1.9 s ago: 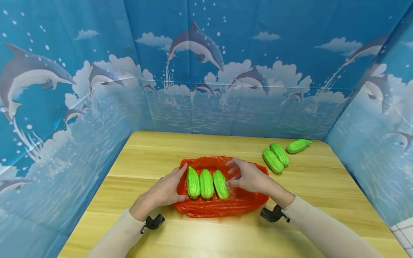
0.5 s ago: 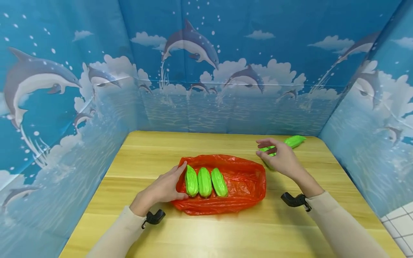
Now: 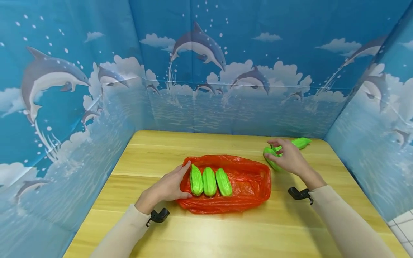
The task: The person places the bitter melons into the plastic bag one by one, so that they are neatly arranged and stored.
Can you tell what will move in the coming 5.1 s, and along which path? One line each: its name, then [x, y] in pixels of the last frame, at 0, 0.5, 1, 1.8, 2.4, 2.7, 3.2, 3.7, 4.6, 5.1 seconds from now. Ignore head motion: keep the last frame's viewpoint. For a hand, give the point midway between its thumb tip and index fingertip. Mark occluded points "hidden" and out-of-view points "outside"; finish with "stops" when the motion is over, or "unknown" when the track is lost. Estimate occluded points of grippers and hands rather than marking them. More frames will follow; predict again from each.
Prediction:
green bitter melon: [272, 158] [273, 158] [272, 158] [272, 157] [271, 155] [271, 154] [271, 152] [272, 151] stops

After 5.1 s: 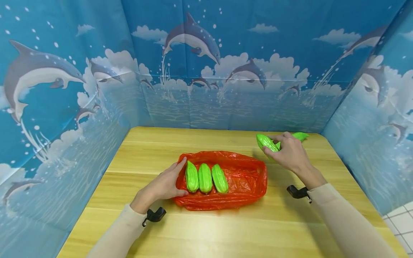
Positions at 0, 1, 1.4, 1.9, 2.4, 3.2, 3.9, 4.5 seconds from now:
green bitter melon: [267, 145] [261, 146] [256, 150] [248, 159] [242, 168] [236, 173] [237, 176] [238, 177]
right hand: [274, 144] [266, 142] [262, 146] [252, 154] [245, 160] [238, 166] [237, 167] [239, 170]

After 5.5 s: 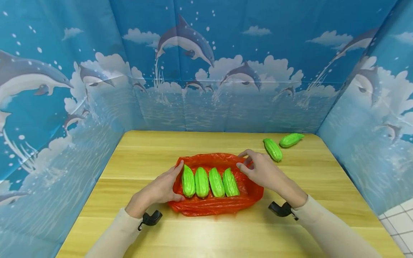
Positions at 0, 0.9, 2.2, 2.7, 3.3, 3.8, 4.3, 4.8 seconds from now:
green bitter melon: [272, 150] [272, 150] [273, 147] [273, 148] [273, 147] [271, 144] [269, 143] [268, 142]
right hand: [244, 162] [259, 146] [276, 145] [279, 147] [281, 147] [279, 145] [277, 144] [275, 142]

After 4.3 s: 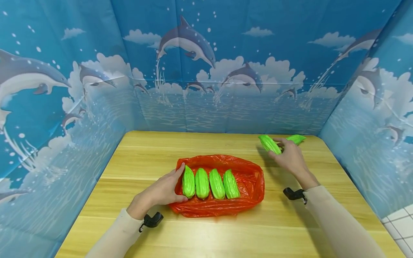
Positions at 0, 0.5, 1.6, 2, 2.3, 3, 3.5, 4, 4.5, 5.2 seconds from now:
green bitter melon: [270, 145] [269, 144] [263, 143] [263, 142] [262, 142] [259, 146] [254, 150] [247, 155] [238, 159] [226, 166]
right hand: [278, 145] [276, 144] [271, 143] [270, 142] [270, 142] [265, 144] [259, 147] [253, 151] [242, 153] [229, 160]

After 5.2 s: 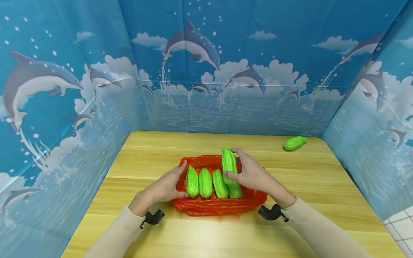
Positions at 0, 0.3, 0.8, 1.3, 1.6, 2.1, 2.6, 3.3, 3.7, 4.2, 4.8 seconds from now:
green bitter melon: [229, 166] [224, 170] [220, 176] [218, 181] stops
right hand: [232, 160] [228, 165] [224, 170] [227, 174] [230, 171] [236, 161] [248, 149] [272, 139] [284, 139] [294, 139] [295, 140]

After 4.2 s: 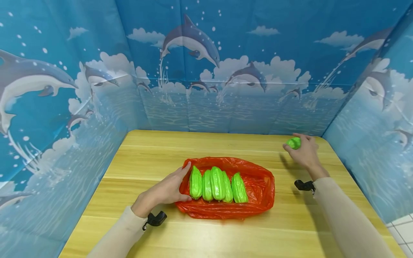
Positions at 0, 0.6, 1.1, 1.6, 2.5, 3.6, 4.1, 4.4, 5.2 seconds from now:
green bitter melon: [295, 143] [294, 143] [293, 145] [295, 146] [292, 147] [287, 146] [285, 147] [284, 147] [280, 146]
right hand: [296, 138] [296, 140] [296, 143] [296, 147] [296, 150] [292, 146] [289, 145] [288, 146] [285, 144]

